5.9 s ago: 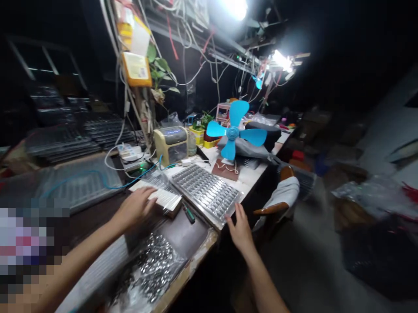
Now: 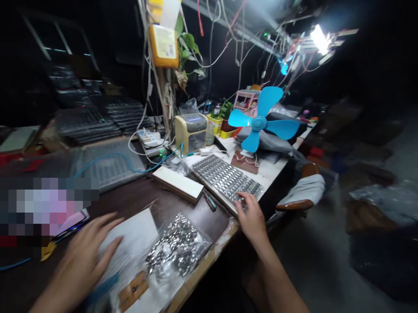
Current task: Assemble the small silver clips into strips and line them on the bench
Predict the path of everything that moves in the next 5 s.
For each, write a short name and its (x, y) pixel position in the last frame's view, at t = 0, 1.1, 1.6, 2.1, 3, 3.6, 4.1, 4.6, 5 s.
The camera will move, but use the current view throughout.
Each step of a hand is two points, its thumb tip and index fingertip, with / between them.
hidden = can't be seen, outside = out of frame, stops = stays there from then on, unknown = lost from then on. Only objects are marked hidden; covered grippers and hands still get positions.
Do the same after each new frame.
tray of silver clips: (225, 181) (232, 178) (230, 180) (231, 178) (227, 183) (210, 192) (161, 193) (153, 198) (147, 199)
left hand: (140, 222)/(144, 208) (211, 151)/(207, 157) stops
right hand: (231, 203)/(230, 196) (256, 203)/(258, 195) (255, 202)/(257, 194) (257, 202)/(258, 194) (264, 203)/(262, 195) (249, 186)/(247, 180) (189, 164)/(186, 161) (179, 165)/(176, 164) (174, 166)/(173, 163)

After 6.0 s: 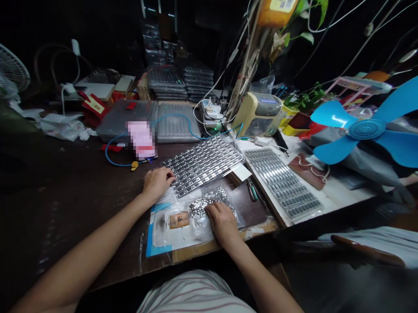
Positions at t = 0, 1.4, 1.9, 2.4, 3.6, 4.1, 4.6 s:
small silver clip: hidden (165, 225) (168, 217) (169, 218) (170, 218) (174, 220) (176, 219)
left hand: (176, 177)/(174, 177) (168, 225)/(169, 223) (174, 217)/(175, 215) (174, 217)/(175, 215) (173, 217)/(175, 214) (177, 221)/(178, 217) (177, 219)/(179, 217)
right hand: (208, 210)/(206, 210) (208, 215)/(207, 208) (219, 227)/(222, 204) (225, 206)/(222, 207) (203, 211)/(203, 202) (207, 206)/(202, 201) (199, 210)/(197, 210)

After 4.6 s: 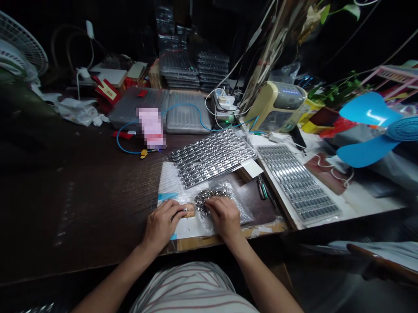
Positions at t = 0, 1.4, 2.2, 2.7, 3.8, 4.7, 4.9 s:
small silver clip: (182, 210) (188, 210) (136, 187) (102, 173) stops
small silver clip: hidden hidden hidden hidden (171, 151) (181, 209) (181, 209)
left hand: (183, 209)/(185, 208) (192, 210)/(194, 207) (143, 162)/(144, 162) (167, 152)/(169, 153) (172, 154)/(173, 150) (186, 210)/(189, 208) (184, 209)/(189, 208)
right hand: (205, 203)/(203, 202) (208, 202)/(204, 201) (184, 211)/(185, 210) (184, 211)/(181, 209) (207, 201)/(203, 200) (200, 204)/(199, 205) (197, 205)/(197, 206)

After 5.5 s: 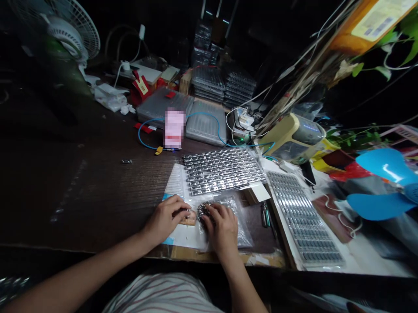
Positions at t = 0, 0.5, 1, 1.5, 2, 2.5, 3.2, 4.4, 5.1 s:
small silver clip: (186, 211) (195, 216) (193, 208) (162, 183) (132, 159) stops
small silver clip: hidden hidden hidden hidden hidden (179, 207) (186, 214) (195, 216) (181, 197)
left hand: (189, 210)/(192, 210) (196, 219)/(198, 219) (189, 204)/(193, 203) (143, 157)/(145, 158) (188, 153)/(188, 154) (183, 207)/(186, 206) (189, 215)/(192, 215) (196, 218)/(199, 218) (184, 194)/(188, 193)
right hand: (203, 213)/(203, 205) (211, 212)/(210, 214) (212, 212)/(209, 210) (187, 216)/(185, 214) (207, 217)/(208, 206) (211, 214)/(208, 211) (213, 214)/(208, 210) (209, 213)/(207, 212) (205, 215)/(202, 213)

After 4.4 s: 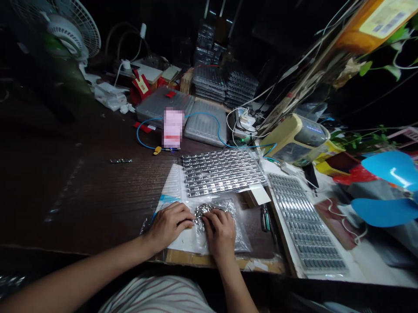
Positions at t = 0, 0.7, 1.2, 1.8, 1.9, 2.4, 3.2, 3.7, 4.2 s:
small silver clip: (191, 219) (177, 199) (152, 180) (127, 160) stops
small silver clip: hidden hidden hidden hidden (180, 153) (176, 210) (183, 219) (180, 212) (189, 216)
left hand: (193, 221)/(195, 221) (181, 195)/(185, 195) (140, 157)/(143, 158) (186, 152)/(185, 154) (181, 154)/(182, 154) (179, 211)/(183, 210) (183, 217)/(188, 217) (180, 211)/(185, 209) (189, 217)/(192, 216)
right hand: (206, 216)/(204, 215) (202, 218)/(199, 216) (184, 218)/(182, 217) (189, 219)/(187, 211) (198, 218)/(196, 208) (207, 218)/(204, 217) (204, 219)/(201, 218) (184, 218)/(180, 215) (204, 220)/(206, 210)

